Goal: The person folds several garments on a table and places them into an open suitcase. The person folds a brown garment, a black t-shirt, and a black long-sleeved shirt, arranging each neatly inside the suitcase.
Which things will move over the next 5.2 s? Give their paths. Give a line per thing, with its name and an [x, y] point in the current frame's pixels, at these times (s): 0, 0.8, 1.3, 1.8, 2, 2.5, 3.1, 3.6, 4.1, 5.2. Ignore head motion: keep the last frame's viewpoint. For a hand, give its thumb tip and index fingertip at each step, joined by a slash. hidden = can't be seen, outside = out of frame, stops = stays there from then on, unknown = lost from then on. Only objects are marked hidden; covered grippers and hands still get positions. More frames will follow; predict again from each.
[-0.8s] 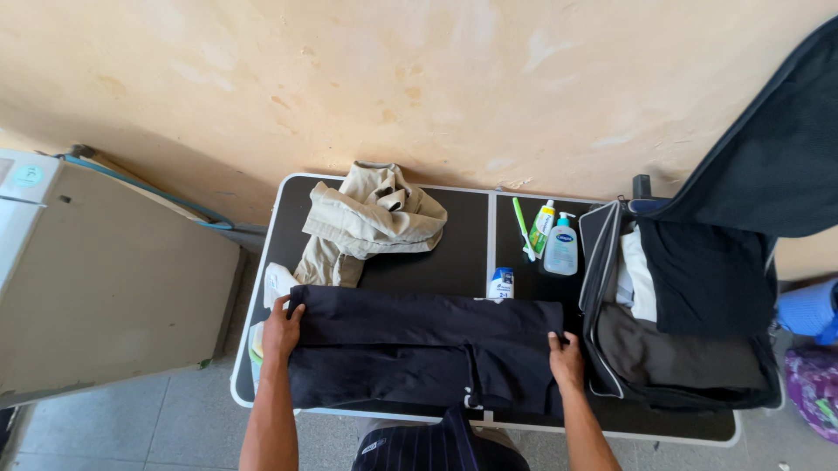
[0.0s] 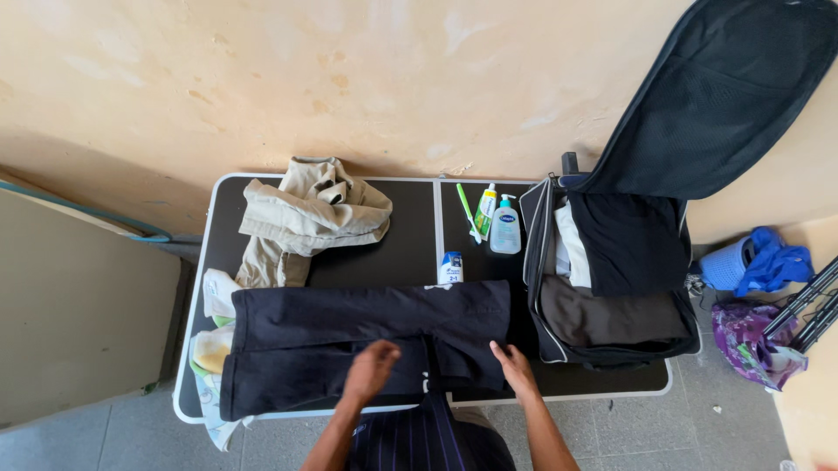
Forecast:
dark navy long-sleeved shirt: [369, 347] [369, 338] [370, 338] [365, 339] [363, 342] [377, 344] [380, 348] [380, 334] [374, 332] [428, 331]
left hand: [397, 352]/[394, 347] [438, 364]/[452, 347] [447, 349]/[449, 340] [428, 300]/[422, 300] [429, 301]/[423, 300] [428, 306]/[420, 303] [286, 332]/[267, 325] [251, 308]/[230, 316] [253, 303]/[239, 303] [432, 331]/[422, 299]
right hand: [492, 341]/[500, 343] [502, 363]/[492, 332] [500, 342]/[499, 334] [491, 320]/[492, 318] [489, 322]/[493, 317] [497, 306]/[503, 304] [419, 345]/[428, 313] [320, 333]/[336, 302] [296, 319]/[311, 298] [431, 308]/[415, 312]

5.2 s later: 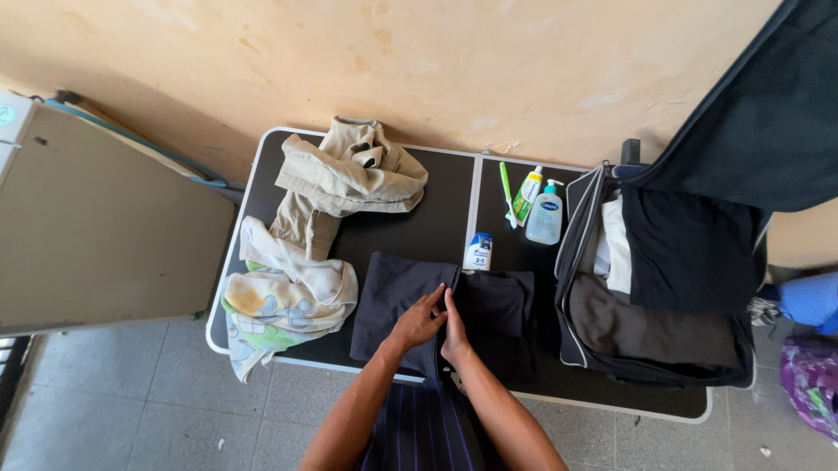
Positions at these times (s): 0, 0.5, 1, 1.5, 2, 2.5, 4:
dark navy long-sleeved shirt: [443, 314] [447, 314] [441, 311] [441, 316] [412, 308] [402, 314] [434, 317]
left hand: [445, 315]/[441, 281] [394, 320]/[386, 303] [372, 309]/[354, 295] [376, 294]/[363, 287] [345, 289]/[338, 280] [369, 303]/[360, 279] [405, 346]/[388, 339]
right hand: [449, 292]/[433, 293] [437, 326]/[455, 314] [433, 312]/[446, 310] [437, 288]/[445, 280] [409, 307]/[421, 292] [395, 296]/[392, 290] [392, 275]/[404, 253]

